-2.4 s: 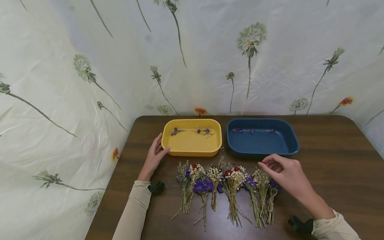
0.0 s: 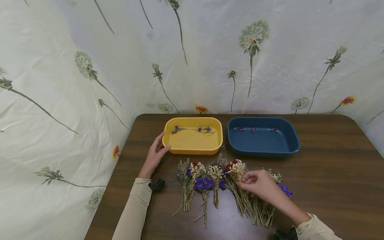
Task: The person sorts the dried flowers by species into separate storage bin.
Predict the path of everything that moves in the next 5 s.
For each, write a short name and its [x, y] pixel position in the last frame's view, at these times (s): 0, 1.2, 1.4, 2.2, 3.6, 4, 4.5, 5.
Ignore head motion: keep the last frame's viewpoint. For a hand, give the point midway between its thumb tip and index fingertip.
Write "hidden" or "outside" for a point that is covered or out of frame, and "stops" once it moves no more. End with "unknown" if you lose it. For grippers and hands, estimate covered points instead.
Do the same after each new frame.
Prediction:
white and red dried flower bunch: [240, 182] [239, 170] [237, 165] [222, 147] [199, 133] [195, 133] [195, 136] [194, 138]
right hand: [244, 182] [243, 170] [242, 165] [227, 147] [204, 134] [202, 135] [202, 139] [202, 140]

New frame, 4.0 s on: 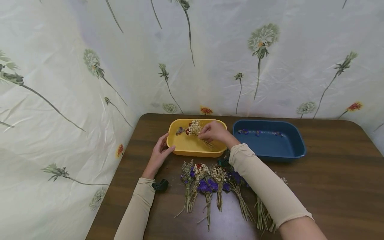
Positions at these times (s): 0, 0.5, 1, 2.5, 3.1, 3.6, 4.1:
right hand: [206, 136] [207, 140] [207, 141] [212, 140] [215, 150] [222, 161] [227, 174]

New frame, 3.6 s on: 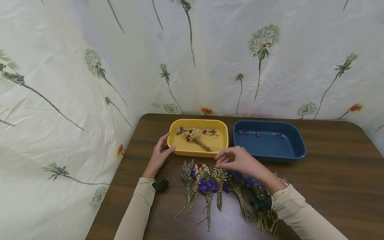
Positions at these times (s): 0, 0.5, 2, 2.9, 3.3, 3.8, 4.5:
small white dried flower bunch: [220, 185] [220, 185] [220, 185] [222, 184] [221, 181] [220, 177] [219, 165]
right hand: [222, 162] [227, 175] [226, 185] [229, 182] [228, 179] [227, 175] [227, 162]

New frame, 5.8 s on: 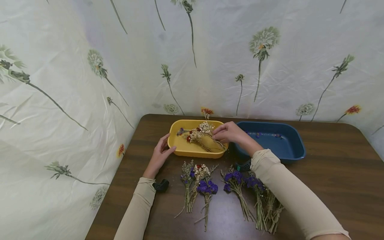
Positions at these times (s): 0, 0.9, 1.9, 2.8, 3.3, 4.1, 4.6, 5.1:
small white dried flower bunch: [212, 135] [201, 142] stops
right hand: [219, 135] [209, 142] [209, 140] [221, 132] [235, 135] [259, 152] [274, 165] [283, 180]

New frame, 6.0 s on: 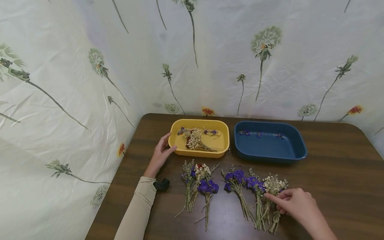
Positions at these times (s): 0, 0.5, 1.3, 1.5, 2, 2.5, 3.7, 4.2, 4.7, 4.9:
white dried flower bunch: [271, 195] [273, 194] [270, 184] [267, 181] [253, 164] [238, 150] [211, 135] [207, 136] stops
right hand: [275, 196] [279, 195] [275, 182] [272, 178] [260, 162] [245, 149] [220, 135] [215, 137] stops

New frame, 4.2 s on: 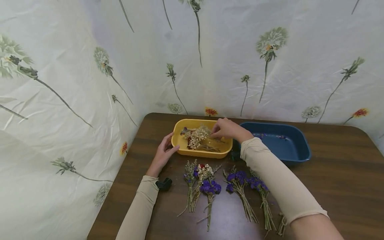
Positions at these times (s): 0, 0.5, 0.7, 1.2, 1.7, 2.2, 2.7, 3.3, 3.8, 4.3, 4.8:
right hand: [218, 137] [217, 139] [217, 138] [219, 135] [218, 142] [218, 148] [215, 166] [209, 180] [210, 179] [213, 178] [213, 177]

